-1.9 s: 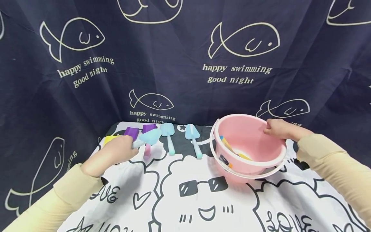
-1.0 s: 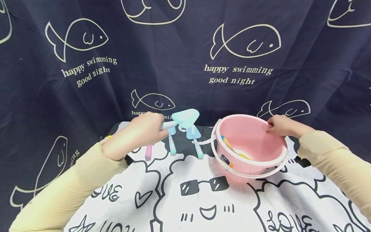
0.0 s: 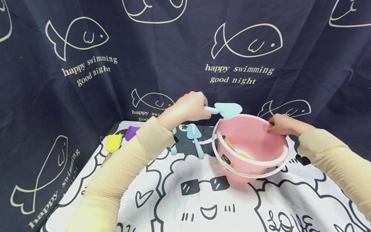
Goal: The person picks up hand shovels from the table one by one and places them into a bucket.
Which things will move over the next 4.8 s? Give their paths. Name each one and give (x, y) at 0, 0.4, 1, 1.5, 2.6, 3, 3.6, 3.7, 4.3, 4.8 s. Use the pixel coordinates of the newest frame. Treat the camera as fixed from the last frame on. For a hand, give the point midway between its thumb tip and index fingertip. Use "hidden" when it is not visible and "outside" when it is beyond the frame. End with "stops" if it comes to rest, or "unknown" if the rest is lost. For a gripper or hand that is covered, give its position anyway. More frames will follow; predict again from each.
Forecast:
light blue pointed shovel: (221, 110) (231, 118) (245, 132) (246, 146) (245, 153) (246, 154) (244, 154) (244, 154) (238, 149) (238, 149)
left hand: (207, 115) (222, 119) (236, 130) (240, 140) (245, 150) (245, 150) (246, 146) (246, 146) (231, 144) (212, 136)

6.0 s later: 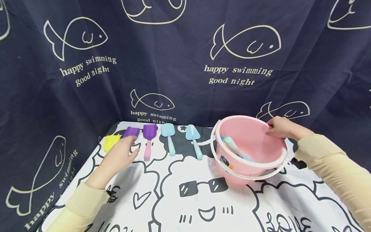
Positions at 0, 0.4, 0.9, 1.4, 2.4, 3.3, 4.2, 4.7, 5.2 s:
yellow shovel with wooden handle: (110, 145) (110, 145) (112, 150) (111, 151) (112, 149) (110, 144) (133, 126) (144, 117) (165, 112)
left hand: (140, 144) (120, 152) (110, 161) (109, 166) (108, 159) (104, 153) (121, 138) (133, 127) (155, 118)

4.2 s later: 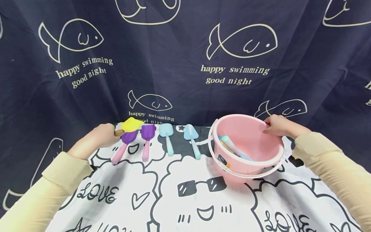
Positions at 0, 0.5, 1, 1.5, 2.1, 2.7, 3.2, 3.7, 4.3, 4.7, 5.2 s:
yellow shovel with wooden handle: (125, 130) (138, 119) (162, 112) (191, 112) (218, 129) (237, 140) (244, 154) stops
left hand: (118, 139) (130, 129) (152, 119) (179, 118) (210, 132) (232, 141) (241, 152) (241, 154) (243, 153) (243, 153) (243, 150)

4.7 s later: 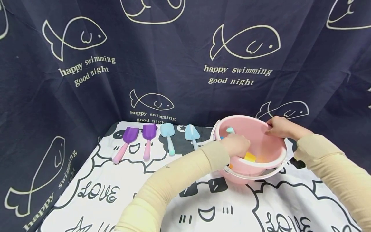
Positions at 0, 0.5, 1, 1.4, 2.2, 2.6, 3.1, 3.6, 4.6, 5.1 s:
left hand: (246, 152) (246, 150) (244, 150) (241, 148) (204, 129) (179, 133) (157, 137) (134, 141) (128, 155) unknown

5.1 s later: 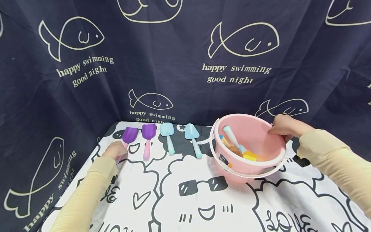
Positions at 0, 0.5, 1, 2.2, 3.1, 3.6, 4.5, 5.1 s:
purple shovel with pink handle: (126, 143) (126, 142) (122, 137) (142, 116) (183, 108) (210, 116) (234, 132) (240, 146)

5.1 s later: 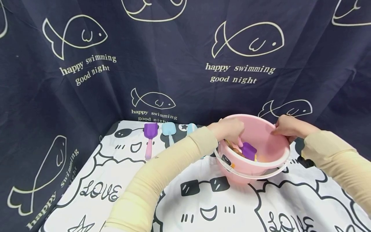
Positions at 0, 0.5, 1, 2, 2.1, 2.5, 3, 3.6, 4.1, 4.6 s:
purple shovel with pink handle: (243, 146) (247, 153) stops
left hand: (242, 143) (247, 150) (246, 151) (241, 138) (239, 138) (227, 133) (193, 130) (161, 133) (151, 139) (149, 144)

